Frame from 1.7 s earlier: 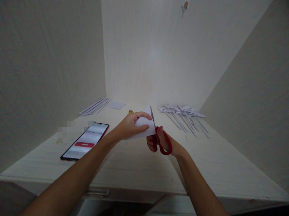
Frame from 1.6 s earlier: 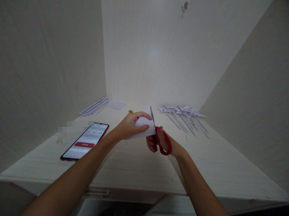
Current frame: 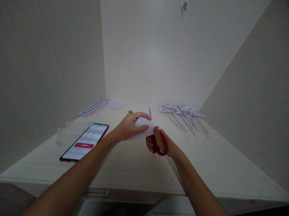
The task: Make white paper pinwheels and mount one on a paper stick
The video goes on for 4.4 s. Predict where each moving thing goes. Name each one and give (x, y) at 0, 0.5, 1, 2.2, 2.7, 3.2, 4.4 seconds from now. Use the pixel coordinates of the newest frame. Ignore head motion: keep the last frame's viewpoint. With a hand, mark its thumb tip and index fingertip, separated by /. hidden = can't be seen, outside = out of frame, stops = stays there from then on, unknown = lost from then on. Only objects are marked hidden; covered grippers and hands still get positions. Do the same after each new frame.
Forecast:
red-handled scissors: (155, 134) (160, 126) (167, 122) (161, 130) (158, 130) stops
white paper folded into a triangle: (144, 123) (144, 122) (143, 120) (143, 119) (146, 125) (148, 128) (150, 129)
left hand: (149, 126)/(150, 120) (150, 127)/(150, 117) (148, 126)/(148, 110) (147, 124)/(148, 109) (149, 131)/(153, 115) (153, 134)/(155, 118) (154, 136)/(157, 120)
right hand: (153, 127)/(153, 143) (160, 121)/(157, 135) (160, 126)/(159, 126) (159, 133)/(152, 132) (161, 126)/(154, 143) (162, 125)/(151, 142) (164, 123)/(151, 142)

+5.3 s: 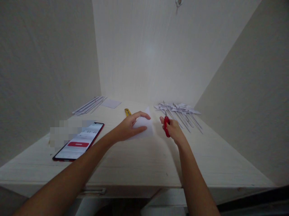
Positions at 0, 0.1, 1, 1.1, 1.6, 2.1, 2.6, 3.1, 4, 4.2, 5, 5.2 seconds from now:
red-handled scissors: (166, 121) (166, 123) (163, 135) stops
white paper folded into a triangle: (144, 124) (144, 123) (142, 124) (142, 125) (142, 126) (142, 124) (146, 121) (148, 121) (147, 122) (147, 123) (155, 114) (152, 116)
left hand: (148, 129)/(150, 119) (147, 127)/(149, 121) (145, 120)/(144, 119) (145, 120)/(145, 119) (146, 122)/(145, 121) (145, 121)/(144, 115) (145, 120)/(146, 123) (146, 121)/(147, 117) (146, 121)/(147, 116) (146, 120)/(149, 121) (148, 125)/(151, 121) (148, 129)/(146, 131)
right hand: (160, 116)/(160, 126) (163, 123)/(165, 127) (151, 123)/(147, 120) (150, 124)/(148, 121) (161, 117)/(160, 120) (151, 120)/(148, 122) (153, 120)/(151, 120) (154, 122)/(150, 118) (155, 122)/(149, 120) (155, 122)/(149, 120) (161, 115)/(161, 115) (159, 116)/(158, 115)

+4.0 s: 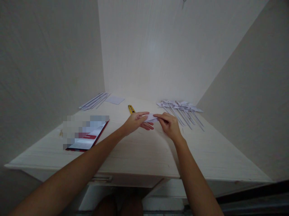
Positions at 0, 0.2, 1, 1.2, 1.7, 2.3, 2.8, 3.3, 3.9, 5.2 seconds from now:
red-handled scissors: (166, 130) (166, 130) (166, 130) (166, 130) (165, 125) (161, 116) (160, 114) (162, 113) (148, 122) (147, 122)
white paper folded into a triangle: (150, 118) (150, 118) (158, 110) (155, 112) (138, 99) (132, 96) (142, 102) (142, 102) (133, 95) (134, 96)
left hand: (150, 117)/(150, 112) (150, 116)/(152, 117) (151, 120)/(154, 117) (151, 124)/(149, 126) (144, 110)/(141, 114) (142, 107)/(138, 109) (148, 113)/(145, 114) (151, 116)/(147, 120) (145, 108)/(142, 114) (145, 109)/(142, 115)
right hand: (158, 118)/(152, 116) (158, 118)/(152, 116) (164, 111)/(164, 111) (162, 112)/(161, 112) (168, 129)/(169, 129) (154, 119)/(155, 118) (148, 117)/(155, 116) (148, 117)/(155, 115) (149, 119)/(142, 129) (148, 120)/(144, 131)

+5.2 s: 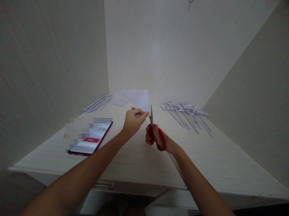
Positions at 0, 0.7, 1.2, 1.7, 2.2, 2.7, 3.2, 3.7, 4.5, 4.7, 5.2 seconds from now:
red-handled scissors: (153, 127) (153, 127) (153, 127) (152, 127) (152, 127) (152, 127) (153, 126) (172, 116) (164, 119) (159, 124) (157, 128)
white paper folded into a triangle: (139, 99) (138, 99) (138, 99) (137, 98) (136, 98) (136, 98) (136, 97) (146, 103) (144, 106) (140, 103) (136, 101)
left hand: (150, 112)/(146, 118) (150, 111)/(146, 118) (150, 111)/(145, 117) (150, 111)/(144, 115) (150, 111)/(144, 116) (149, 111)/(144, 116) (150, 110)/(143, 116) (156, 118)/(152, 121) (153, 115)/(146, 124) (149, 110)/(143, 120) (145, 108)/(140, 115)
right hand: (153, 124)/(149, 135) (152, 124)/(151, 136) (152, 124)/(150, 135) (152, 125)/(150, 135) (151, 124)/(150, 136) (149, 125)/(151, 136) (149, 125)/(152, 137) (163, 115)/(159, 119) (159, 119)/(156, 125) (156, 128)/(150, 128) (162, 125)/(153, 138)

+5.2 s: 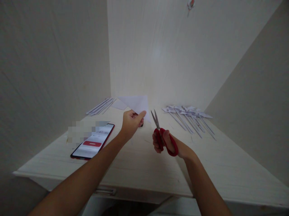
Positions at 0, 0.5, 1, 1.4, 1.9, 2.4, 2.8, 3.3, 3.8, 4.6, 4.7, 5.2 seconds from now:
red-handled scissors: (159, 131) (158, 132) (158, 131) (158, 131) (158, 130) (158, 131) (157, 130) (157, 130) (161, 126) (165, 124) (169, 120) (171, 121)
white paper folded into a triangle: (138, 104) (141, 106) (143, 109) (144, 110) (144, 110) (144, 109) (144, 110) (143, 110) (147, 111) (151, 114) (150, 114) (155, 120)
left hand: (147, 112)/(142, 119) (150, 114)/(145, 121) (152, 116)/(147, 125) (153, 117)/(147, 125) (153, 117)/(147, 126) (153, 117)/(147, 126) (153, 117)/(147, 125) (153, 117)/(147, 126) (156, 119)/(147, 127) (155, 123)/(150, 128) (155, 122)/(149, 128) (161, 128)/(155, 134)
right hand: (164, 129)/(155, 142) (163, 130)/(155, 145) (162, 128)/(152, 141) (163, 128)/(152, 141) (164, 128)/(153, 141) (162, 128)/(153, 141) (161, 128)/(153, 140) (159, 128)/(153, 140) (161, 122)/(157, 136) (161, 122)/(164, 129) (162, 120)/(164, 126) (161, 123)/(163, 122)

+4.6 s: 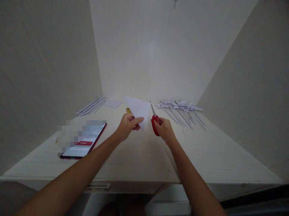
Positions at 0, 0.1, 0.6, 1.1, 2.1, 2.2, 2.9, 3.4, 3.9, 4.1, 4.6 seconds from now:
red-handled scissors: (155, 118) (158, 114) (160, 115) (158, 116) (154, 118) (151, 121) (155, 119) (146, 125) stops
white paper folded into a triangle: (140, 110) (139, 110) (143, 115) (139, 116) (132, 110) stops
left hand: (144, 118)/(140, 123) (144, 117)/(139, 123) (150, 122)/(145, 129) (146, 117)/(142, 121) (135, 110)/(132, 119) (136, 109)/(133, 119) (137, 109)/(135, 116) (139, 111)/(135, 120) (139, 111)/(134, 122) stops
right hand: (150, 117)/(154, 124) (152, 115)/(154, 120) (150, 118)/(153, 117) (150, 116)/(149, 120) (147, 121)/(146, 124) (146, 124)/(144, 127) (148, 120)/(147, 122) (148, 122)/(140, 134) (147, 123)/(142, 137) stops

